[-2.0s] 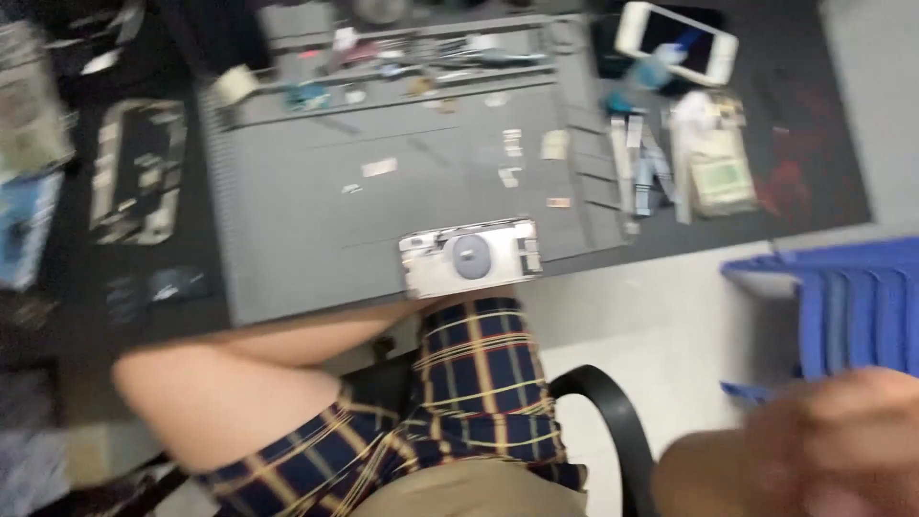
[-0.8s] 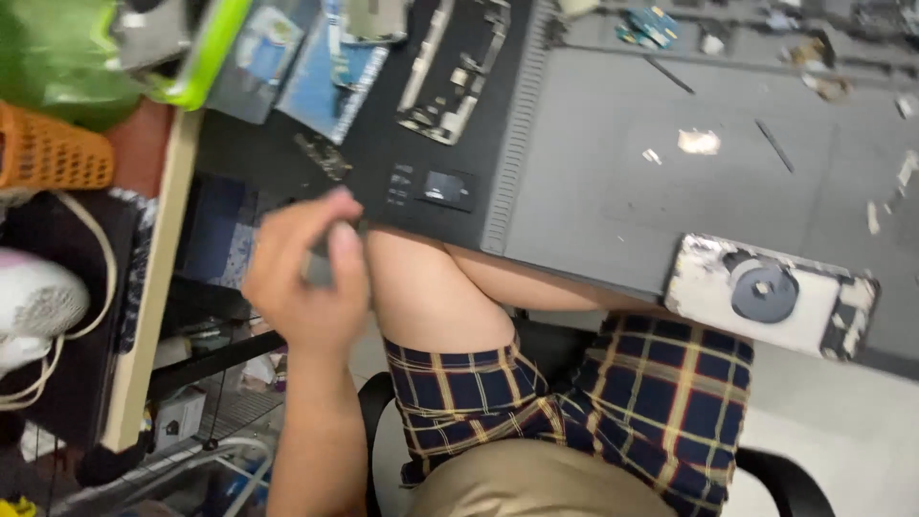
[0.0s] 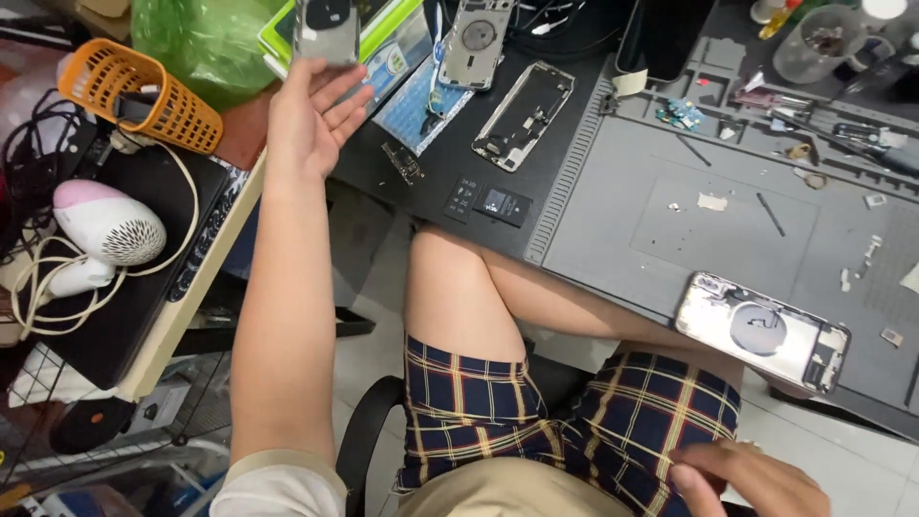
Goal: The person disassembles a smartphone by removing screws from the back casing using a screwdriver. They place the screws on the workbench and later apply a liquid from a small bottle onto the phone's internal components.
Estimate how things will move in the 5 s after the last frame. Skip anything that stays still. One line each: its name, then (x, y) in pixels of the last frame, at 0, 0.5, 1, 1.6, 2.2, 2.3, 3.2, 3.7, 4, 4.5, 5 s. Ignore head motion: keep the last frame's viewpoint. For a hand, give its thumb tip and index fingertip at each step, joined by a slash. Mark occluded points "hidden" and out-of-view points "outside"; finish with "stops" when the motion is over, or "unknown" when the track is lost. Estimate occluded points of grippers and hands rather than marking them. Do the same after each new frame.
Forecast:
dark gray phone back housing with black coil: (326, 20) (539, 176) (721, 416) (678, 413) (717, 419) (715, 419) (676, 375) (685, 366) (668, 352) (662, 355) (644, 351)
left hand: (322, 62)/(343, 61) (511, 271)/(517, 248) (662, 505)/(685, 414) (603, 380)/(686, 435) (669, 428)/(712, 417) (671, 429)/(715, 415) (615, 350)/(694, 389) (622, 347)/(701, 375) (606, 330)/(722, 379) (601, 354)/(683, 337) (596, 374)/(659, 325)
right hand: (674, 463)/(672, 462) (693, 466)/(684, 462) (719, 486)/(685, 483) (683, 494)/(670, 515) (699, 429)/(708, 431) (704, 431)/(704, 434) (727, 509)/(722, 505) (648, 465)/(672, 462) (750, 502)/(755, 499) (669, 486)/(678, 456) (674, 476)/(664, 465)

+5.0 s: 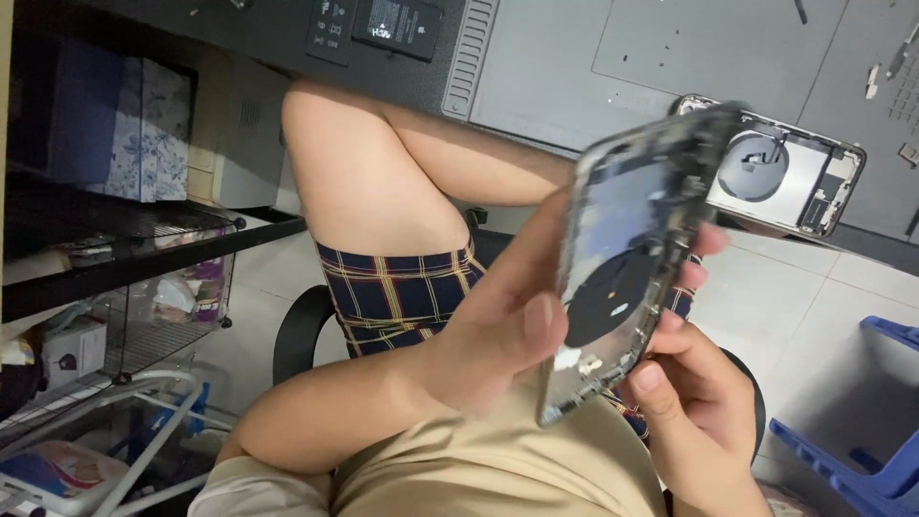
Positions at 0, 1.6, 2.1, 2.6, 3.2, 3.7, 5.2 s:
dark gray phone back housing with black coil: (629, 266) (546, 174) (545, 171) (535, 178) (550, 203) (543, 184) (541, 187)
gray precision screwdriver: hidden outside hidden hidden (777, 252) (659, 208) (610, 204)
left hand: (548, 316)/(639, 198) (563, 206)/(509, 110) (563, 216)/(503, 103) (553, 228)/(501, 121) (574, 266)/(515, 165) (568, 238)/(504, 151) (566, 247)/(502, 151)
right hand: (644, 368)/(631, 352) outside outside outside (779, 260)/(768, 240) (650, 213)/(670, 203) (602, 208)/(620, 202)

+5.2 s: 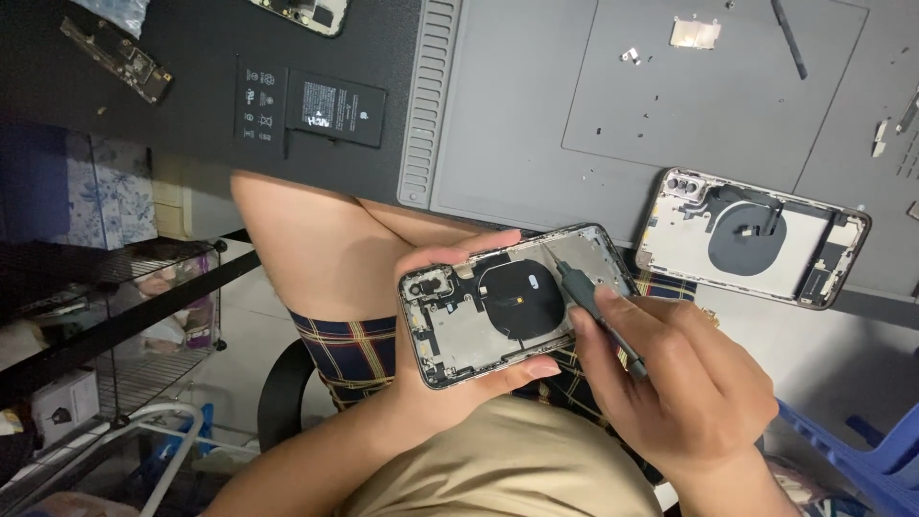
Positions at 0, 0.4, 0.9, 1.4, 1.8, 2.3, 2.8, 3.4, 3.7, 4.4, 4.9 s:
gray precision screwdriver: (593, 306) (592, 305) (593, 301) (585, 289) (587, 301) (599, 299) (607, 303) (612, 295) (614, 294) (625, 293) (625, 293)
left hand: (546, 371)/(468, 267) (547, 372)/(468, 267) (544, 368)/(465, 263) (543, 357)/(462, 256) (547, 362)/(464, 263) (542, 362)/(459, 260) (552, 368)/(463, 261) (558, 372)/(465, 268) (558, 371)/(466, 265) (564, 377)/(472, 269) (565, 377)/(474, 270)
right hand: (585, 307)/(604, 304) (585, 303)/(605, 301) (585, 298)/(608, 299) (619, 293)/(596, 257) (599, 318)/(582, 262) (610, 323)/(606, 262) (623, 321)/(646, 256) (616, 302)/(624, 250) (609, 310)/(610, 261) (600, 297)/(636, 239) (601, 292)/(637, 248)

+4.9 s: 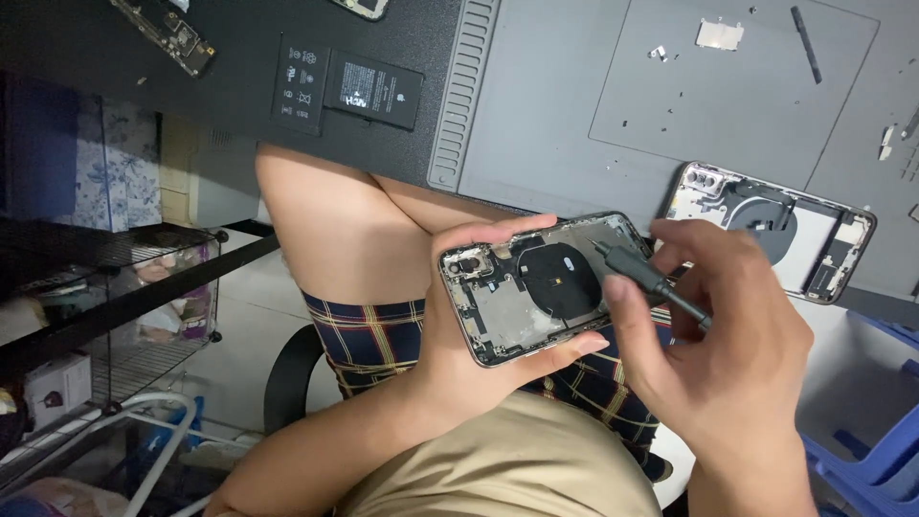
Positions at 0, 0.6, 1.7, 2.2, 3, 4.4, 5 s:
dark gray phone back housing with black coil: (550, 286) (551, 285) (550, 283) (548, 282) (547, 283) (551, 269) (489, 112)
gray precision screwdriver: (646, 277) (650, 281) (645, 277) (644, 278) (650, 277) (781, 290) (893, 302)
left hand: (590, 351)/(508, 246) (590, 349)/(508, 243) (591, 345)/(507, 237) (589, 344)/(506, 238) (590, 348)/(505, 239) (568, 336)/(490, 218) (489, 164)/(424, 39)
right hand: (622, 276)/(658, 235) (631, 268)/(638, 271) (640, 274)/(643, 249) (630, 276)/(650, 227) (627, 269)/(629, 247) (743, 280)/(769, 261) (878, 284)/(891, 273)

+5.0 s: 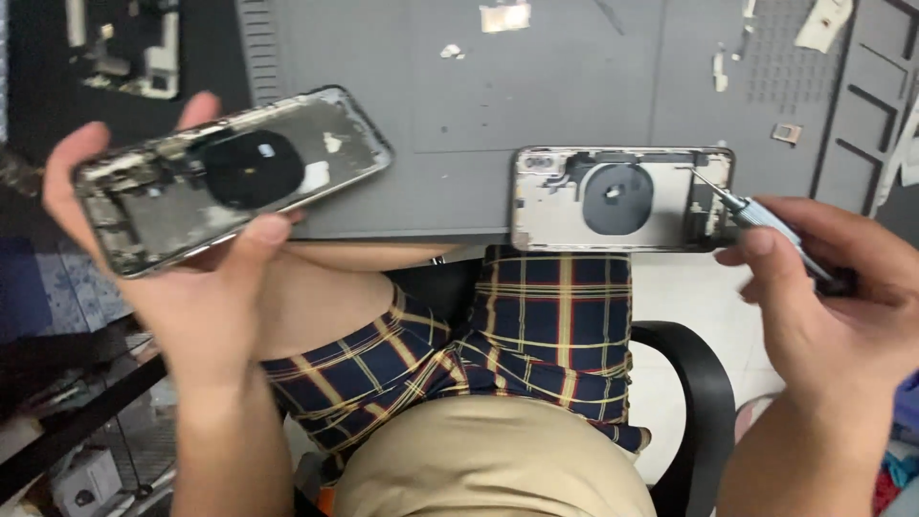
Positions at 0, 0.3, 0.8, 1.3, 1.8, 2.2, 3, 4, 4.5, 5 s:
dark gray phone back housing with black coil: (234, 178) (238, 176) (258, 153) (249, 155) (298, 131) stops
gray precision screwdriver: (775, 234) (799, 224) (823, 223) (833, 209) (814, 208) (805, 205) (799, 204) (789, 200) (790, 199) (818, 200)
left hand: (278, 218)/(104, 139) (263, 221)/(136, 141) (279, 216)/(168, 130) (258, 235)/(199, 268) (531, 244)/(494, 158) (697, 249)/(650, 156) (697, 251)/(679, 139) (677, 266)/(658, 158) (688, 258)/(684, 153) (665, 257)/(689, 150)
right hand: (755, 219)/(769, 204) (763, 214)/(789, 194) (768, 215)/(788, 194) (821, 198)/(807, 186) (792, 197)/(792, 187) (775, 196)/(782, 181) (764, 185)/(777, 175) (756, 185)/(769, 178) (752, 182)/(769, 173) (803, 184)/(793, 178)

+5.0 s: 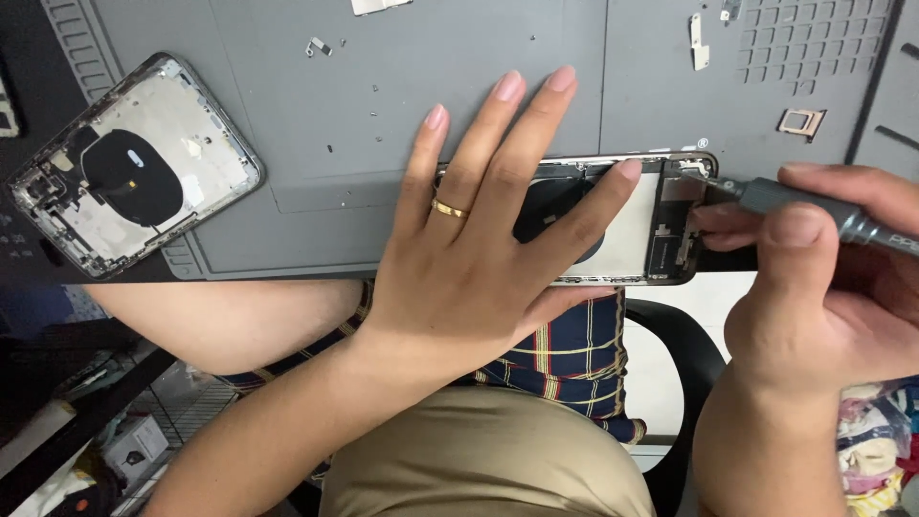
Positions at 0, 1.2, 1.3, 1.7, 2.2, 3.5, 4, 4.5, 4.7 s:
gray precision screwdriver: (826, 217) (807, 214) stops
left hand: (634, 269)/(635, 161) (647, 273)/(631, 162) (645, 272)/(631, 162) (648, 276)/(634, 162) (649, 277)/(628, 165) (638, 271)/(621, 166) (625, 274)/(619, 170) (628, 267)/(614, 168) (620, 271)/(610, 177)
right hand: (803, 200)/(798, 178) (773, 195)/(784, 176) (776, 196)/(784, 176) (776, 194)/(785, 174) (781, 189)/(784, 173) (779, 198)/(788, 174) (771, 196)/(782, 175) (778, 197)/(788, 174) (779, 197)/(784, 177)

